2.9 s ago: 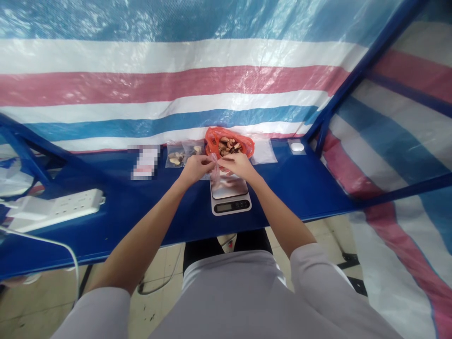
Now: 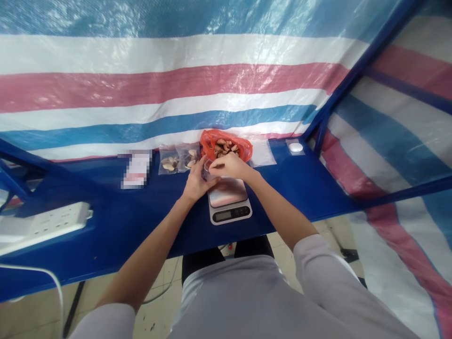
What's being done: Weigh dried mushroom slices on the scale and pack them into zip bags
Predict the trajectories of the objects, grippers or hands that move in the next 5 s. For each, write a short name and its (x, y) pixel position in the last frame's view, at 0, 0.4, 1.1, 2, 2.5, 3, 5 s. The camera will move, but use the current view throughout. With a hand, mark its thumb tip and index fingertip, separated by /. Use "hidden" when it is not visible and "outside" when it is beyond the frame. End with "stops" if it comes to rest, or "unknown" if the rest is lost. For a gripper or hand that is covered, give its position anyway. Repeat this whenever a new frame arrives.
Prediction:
clear zip bag: (209, 175) (207, 172) (202, 167) stops
left hand: (218, 179)/(206, 156) (220, 178)/(207, 154) (214, 166)/(205, 150) (215, 163)/(207, 149) (214, 163)/(206, 150) (217, 165)/(209, 150) (213, 165)/(203, 150)
right hand: (212, 170)/(210, 172) (209, 168)/(207, 168) (224, 155)/(221, 155) (231, 160)/(228, 162) (227, 159)/(226, 159) (225, 153)/(223, 152) (221, 162)/(216, 159)

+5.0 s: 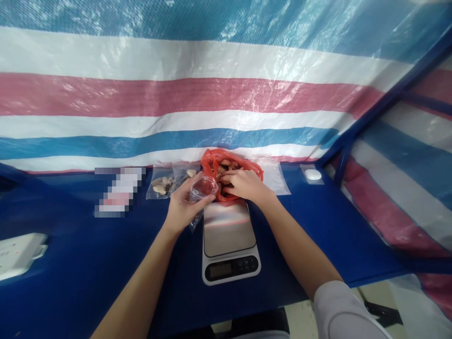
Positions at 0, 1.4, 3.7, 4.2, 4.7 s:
right hand: (226, 187)/(219, 183) (226, 181)/(222, 179) (230, 193)/(227, 191) (230, 190)/(229, 186) (232, 181)/(227, 181)

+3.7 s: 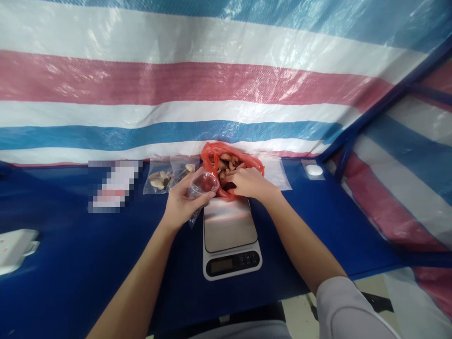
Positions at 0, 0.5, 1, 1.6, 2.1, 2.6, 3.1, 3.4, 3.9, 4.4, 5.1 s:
handful of dried mushroom slices: hidden (233, 182) (232, 175) (213, 188) (207, 189) hidden hidden hidden hidden hidden hidden
handful of dried mushroom slices: hidden hidden hidden hidden hidden hidden hidden (236, 178) (230, 174) (209, 188) (203, 190)
right hand: (230, 188)/(228, 186) (231, 185)/(229, 181) (232, 176)/(227, 176) (219, 181)/(212, 183) (217, 183)/(213, 185) (242, 178)/(237, 178) (237, 185)/(236, 182) (237, 183)/(234, 181) (231, 179)/(227, 177) (214, 189)/(211, 190) (210, 193)/(206, 194)

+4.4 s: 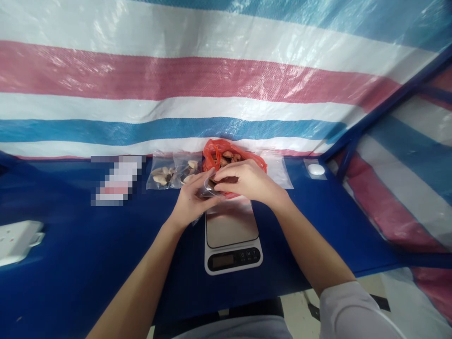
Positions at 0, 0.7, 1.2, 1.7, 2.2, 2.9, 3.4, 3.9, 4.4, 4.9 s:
clear zip bag: (206, 190) (202, 190) (210, 188) (227, 200) (235, 203) stops
left hand: (226, 198)/(218, 169) (223, 197)/(213, 167) (228, 198)/(218, 165) (224, 213)/(220, 183) (229, 216)/(228, 193) (201, 203)/(204, 188) stops
right hand: (217, 185)/(214, 186) (213, 190)/(209, 190) (220, 186)/(217, 188) (253, 202)/(250, 198) (262, 197)/(258, 198) (271, 191)/(267, 185) (260, 198)/(259, 187) stops

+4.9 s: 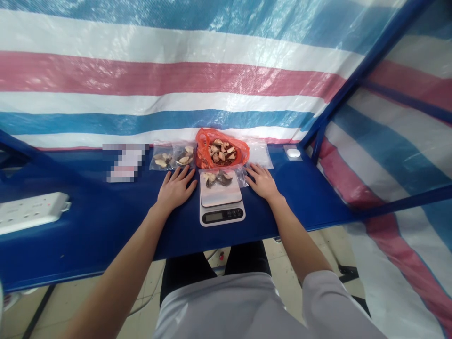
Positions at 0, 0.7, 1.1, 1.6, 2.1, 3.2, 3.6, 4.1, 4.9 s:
left hand: (194, 182)/(195, 170) (207, 180)/(211, 171) (214, 181)/(217, 175) (224, 157)/(225, 155) (215, 152)/(212, 155) (208, 155)/(207, 157) (206, 156)/(203, 158) (205, 157)/(204, 160) (209, 159)/(207, 163)
right hand: (245, 177)/(243, 169) (243, 171)/(242, 170) (239, 175)/(239, 171) (230, 160)/(228, 158) (231, 152)/(230, 149) (230, 154)/(230, 159) (230, 154)/(231, 159) (227, 155)/(229, 160) (225, 158)/(226, 162)

